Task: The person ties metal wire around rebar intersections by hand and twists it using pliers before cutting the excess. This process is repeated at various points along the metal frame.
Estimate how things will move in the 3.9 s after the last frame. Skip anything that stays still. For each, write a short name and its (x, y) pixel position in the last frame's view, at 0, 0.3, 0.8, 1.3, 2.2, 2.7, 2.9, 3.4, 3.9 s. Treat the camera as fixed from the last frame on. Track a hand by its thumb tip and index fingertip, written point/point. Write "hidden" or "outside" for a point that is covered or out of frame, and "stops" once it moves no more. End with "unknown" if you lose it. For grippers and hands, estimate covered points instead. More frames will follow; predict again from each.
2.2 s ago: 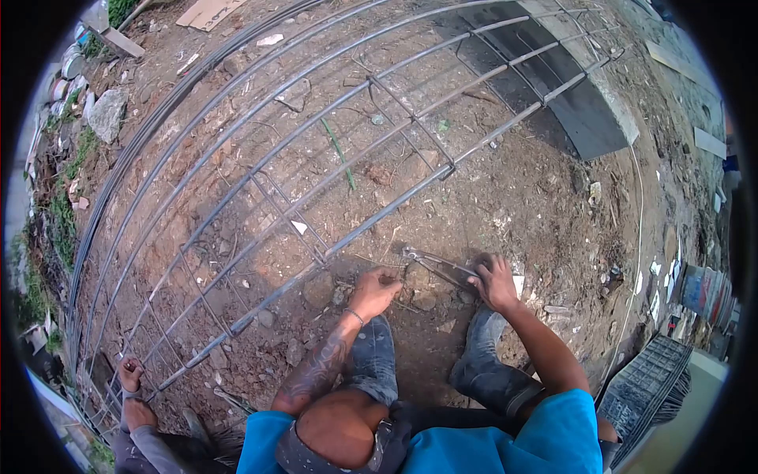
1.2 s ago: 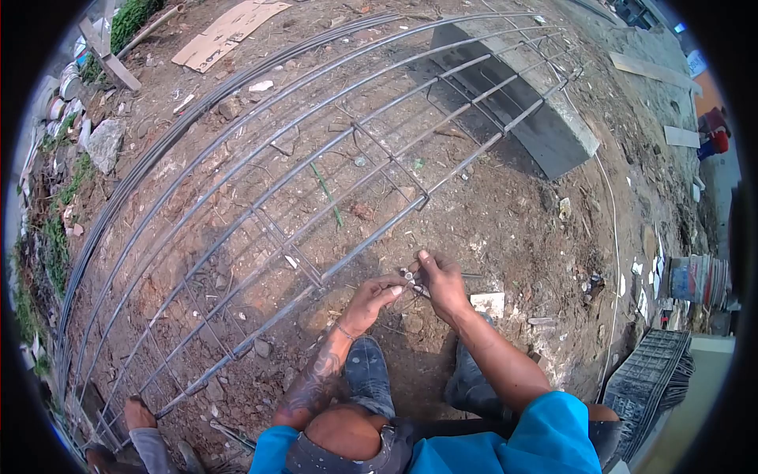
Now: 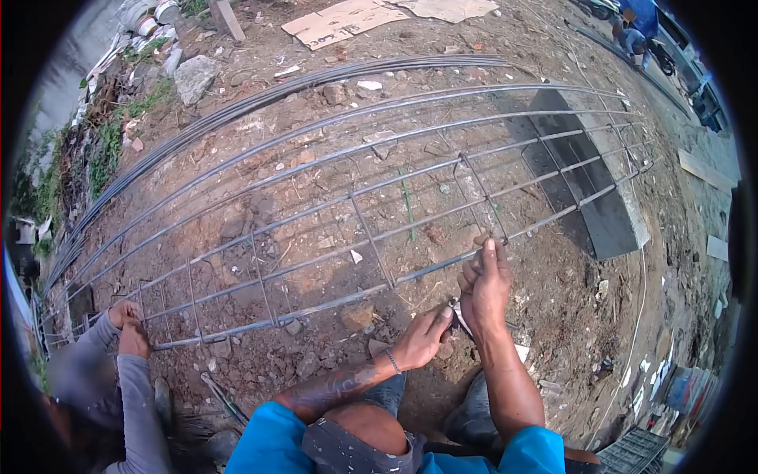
single piece of tie wire: (483, 241) (477, 233) (447, 232) (421, 231) (414, 264) (398, 253) (390, 245) (376, 239) (373, 237)
left hand: (450, 309)/(452, 328) (444, 316)/(438, 328) (356, 197)/(351, 185) (357, 196)/(358, 193) (377, 229)/(360, 253) (367, 217)/(361, 220) (375, 224)/(382, 213) (373, 216)/(368, 212) (370, 214)/(368, 209)
right hand: (490, 241)/(476, 239) (481, 231)/(468, 231) (438, 238)/(431, 226) (425, 230)/(422, 230) (420, 264)/(418, 265) (402, 251)/(401, 258) (391, 243)/(391, 250) (381, 246)/(381, 249) (378, 246)/(379, 252)

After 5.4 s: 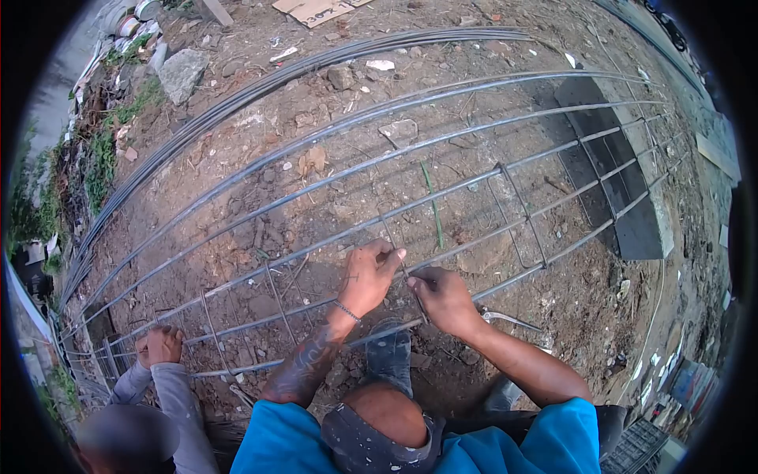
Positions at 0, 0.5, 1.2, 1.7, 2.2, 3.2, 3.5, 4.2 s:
left hand: (402, 251)/(393, 258) (408, 273)/(399, 277) (404, 285)/(398, 284) (390, 281)/(382, 272) (402, 265)/(405, 275) (397, 281)/(396, 274) (395, 281)/(395, 273) (395, 285)/(399, 279)
right hand: (413, 281)/(414, 277) (415, 284)/(416, 279) (413, 284)/(412, 282) (406, 275)/(413, 281) (409, 276)/(415, 280) (412, 287)/(417, 286) (416, 292)/(426, 289) (426, 289)/(427, 289)

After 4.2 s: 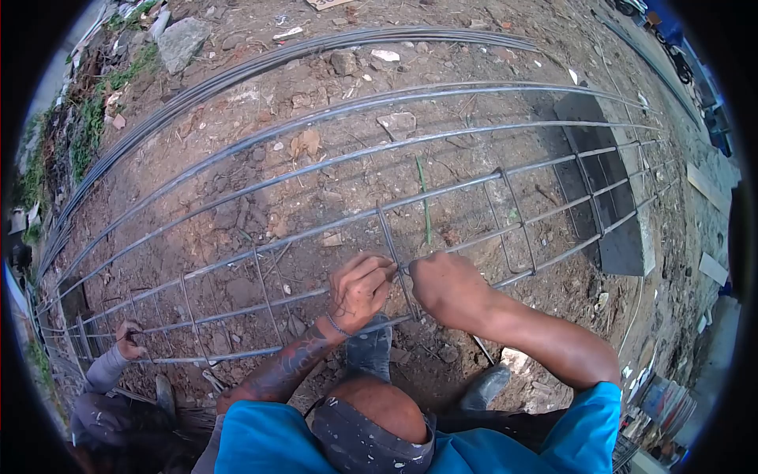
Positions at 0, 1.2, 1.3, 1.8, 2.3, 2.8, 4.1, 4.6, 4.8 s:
long-handled steel pliers: (482, 347) (482, 347) (482, 347) (482, 347) (479, 327) (480, 360) (382, 285) (386, 294) (370, 285)
bunch of bent tie wires: hidden (382, 227) (379, 243) (334, 263) (358, 258) (368, 265) (376, 263) stops
left hand: (388, 278)/(393, 272) (391, 255)/(382, 258) (388, 264)/(381, 260) (319, 274)/(324, 260) (369, 229)/(384, 244) (372, 281)/(382, 265) (372, 277)/(374, 261) stops
right hand: (421, 284)/(421, 284) (406, 279)/(403, 267) (406, 278)/(404, 266) (480, 304)/(495, 296) (479, 346)/(484, 334) (495, 385)/(501, 375) (404, 284)/(416, 315) (402, 292)/(409, 317) (384, 286)/(393, 318)

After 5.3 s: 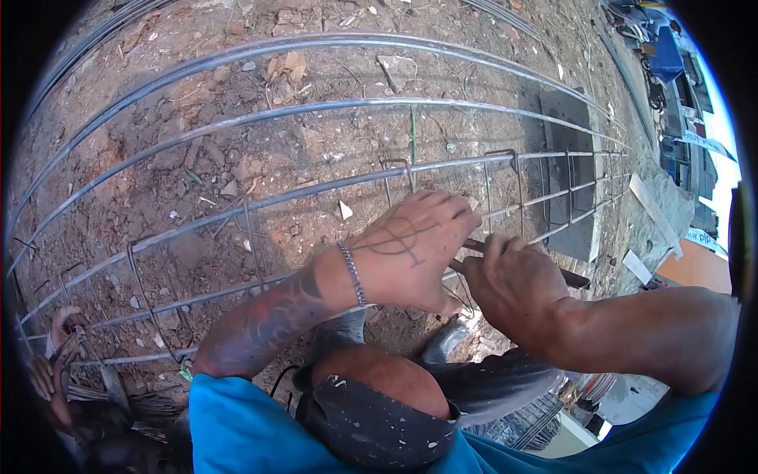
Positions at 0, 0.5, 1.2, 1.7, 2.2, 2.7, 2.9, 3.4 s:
long-handled steel pliers: (480, 251) (492, 268) (501, 256) (499, 277) (507, 265) (503, 264) (500, 267) (504, 250)
bunch of bent tie wires: hidden hidden (451, 227) (460, 213) (432, 254) (437, 244) (438, 251) (442, 268)
left hand: (452, 291)/(482, 220) (487, 259)/(480, 248) (508, 280)/(500, 259) (507, 270)/(502, 255) (521, 266)/(514, 255) (511, 282)/(512, 248) (519, 263)/(513, 251) (525, 244)/(527, 229)
right hand: (501, 284)/(498, 264) (511, 317)/(537, 313) (536, 260)/(543, 257) (517, 313)/(516, 308) (538, 289)/(544, 272) (543, 275)/(547, 265) (539, 294)/(555, 275) (551, 241)/(556, 243)

